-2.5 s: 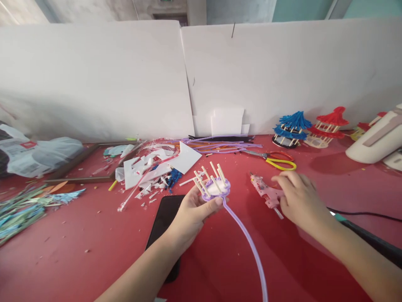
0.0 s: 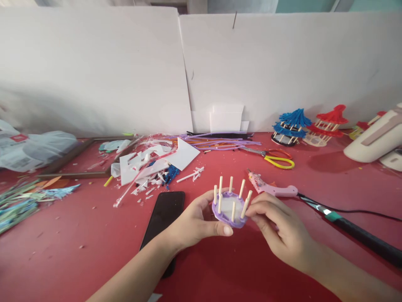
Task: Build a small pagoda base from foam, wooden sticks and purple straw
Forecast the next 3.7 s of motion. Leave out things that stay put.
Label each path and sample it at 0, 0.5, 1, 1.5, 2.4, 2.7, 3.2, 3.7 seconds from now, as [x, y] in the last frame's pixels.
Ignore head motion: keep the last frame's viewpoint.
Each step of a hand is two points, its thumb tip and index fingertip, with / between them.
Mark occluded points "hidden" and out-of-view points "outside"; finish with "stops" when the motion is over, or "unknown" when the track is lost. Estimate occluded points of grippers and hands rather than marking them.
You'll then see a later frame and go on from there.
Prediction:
foam pagoda base with wooden sticks and purple straw: [230, 207] [229, 201] [228, 195] stops
left hand: [235, 233]/[234, 195] [235, 229]/[228, 189] [237, 226]/[223, 182] [237, 228]/[218, 178] [234, 215]/[220, 189] [235, 218]/[220, 189] [233, 215]/[220, 189] [232, 216]/[218, 188]
right hand: [258, 215]/[249, 219] [252, 218]/[245, 219] [246, 212]/[241, 213] [243, 219]/[237, 220] [243, 219]/[236, 216] stops

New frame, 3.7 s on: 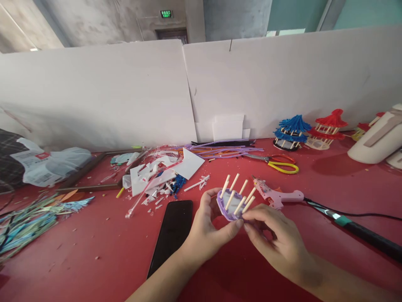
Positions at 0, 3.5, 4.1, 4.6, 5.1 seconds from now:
foam pagoda base with wooden sticks and purple straw: [233, 203] [219, 192] [219, 192] [222, 193] [228, 198]
pink hot glue gun: [274, 195] [291, 220] [290, 212] [266, 193] [272, 193]
left hand: [240, 222]/[225, 195] [226, 207]/[217, 187] [224, 206]/[217, 187] [231, 207]/[215, 190] [236, 217]/[219, 192]
right hand: [250, 225]/[245, 221] [280, 221]/[279, 224] [288, 216]/[291, 225] [284, 196]/[271, 185] [255, 223]/[252, 222]

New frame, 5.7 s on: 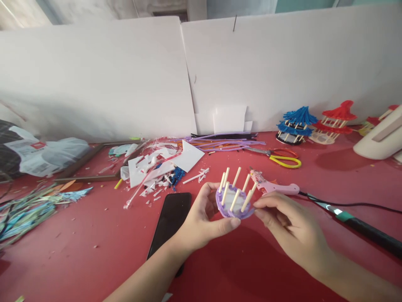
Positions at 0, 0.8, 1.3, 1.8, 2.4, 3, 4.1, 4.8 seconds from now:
left hand: [239, 223]/[226, 193] [247, 236]/[237, 194] [248, 242]/[239, 188] [249, 235]/[234, 195] [246, 229]/[236, 196] [242, 220]/[238, 194] [241, 221]/[237, 190] [246, 233]/[237, 188]
right hand: [258, 211]/[256, 210] [251, 214]/[248, 211] [251, 212]/[249, 213] [250, 216]/[247, 215] [250, 222]/[253, 225] [251, 219]/[254, 221] [252, 220]/[255, 222] [252, 213]/[243, 206]

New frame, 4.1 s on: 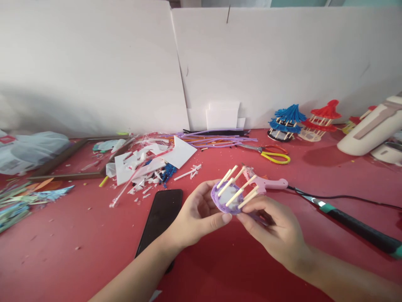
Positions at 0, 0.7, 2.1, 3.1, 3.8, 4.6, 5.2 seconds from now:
foam pagoda base with wooden sticks and purple straw: [229, 195] [230, 192] [243, 179] [241, 181] [238, 183] [234, 183] [234, 186]
left hand: [231, 217]/[228, 186] [236, 228]/[228, 184] [197, 177]/[201, 192] [193, 181]/[205, 180] [218, 191]/[217, 184] [215, 198]/[222, 188] [228, 206]/[222, 186]
right hand: [242, 215]/[245, 217] [243, 209]/[234, 201] [250, 195]/[244, 192] [250, 199]/[245, 198] [251, 190]/[255, 198] [249, 190]/[252, 194] [246, 199]/[240, 195]

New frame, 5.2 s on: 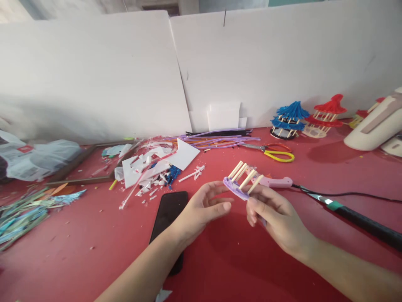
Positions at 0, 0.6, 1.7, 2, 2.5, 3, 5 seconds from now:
foam pagoda base with wooden sticks and purple straw: [237, 185] [231, 191] [234, 193] [234, 192] [230, 194] [233, 196] [214, 179]
pink hot glue gun: [268, 181] [268, 181] [268, 181] [268, 181] [268, 181] [268, 181] [284, 220]
left hand: [231, 205]/[226, 186] [240, 219]/[224, 181] [236, 210]/[233, 190] [236, 211]/[231, 191] [235, 209]/[225, 193] [239, 217]/[229, 196] [205, 190]/[215, 183]
right hand: [249, 198]/[243, 194] [242, 208]/[237, 207] [243, 211]/[238, 205] [242, 212]/[240, 211] [250, 216]/[239, 213] [251, 219]/[240, 215] [266, 210]/[262, 210]

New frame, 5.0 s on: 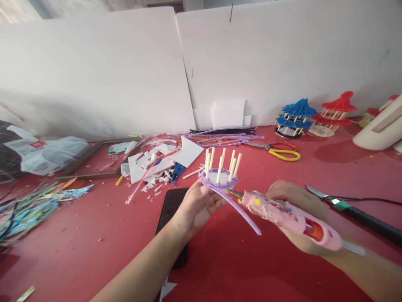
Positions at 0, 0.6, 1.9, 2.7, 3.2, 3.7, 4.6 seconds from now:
foam pagoda base with wooden sticks and purple straw: [219, 175] [222, 177] [217, 175] [229, 183] [233, 188] [237, 193] [240, 195]
pink hot glue gun: [290, 218] [284, 219] [289, 172] [274, 176] stops
left hand: [210, 186]/[219, 179] [213, 189]/[222, 180] [207, 183]/[219, 180] [227, 197]/[222, 178] [228, 202]/[227, 184] [229, 209]/[234, 188] [226, 202]/[240, 188]
right hand: [271, 208]/[267, 207] [272, 208]/[271, 209] [287, 181]/[278, 173] [249, 212]/[251, 209] [254, 204]/[253, 208] [251, 208]/[255, 201] [254, 212]/[251, 208]

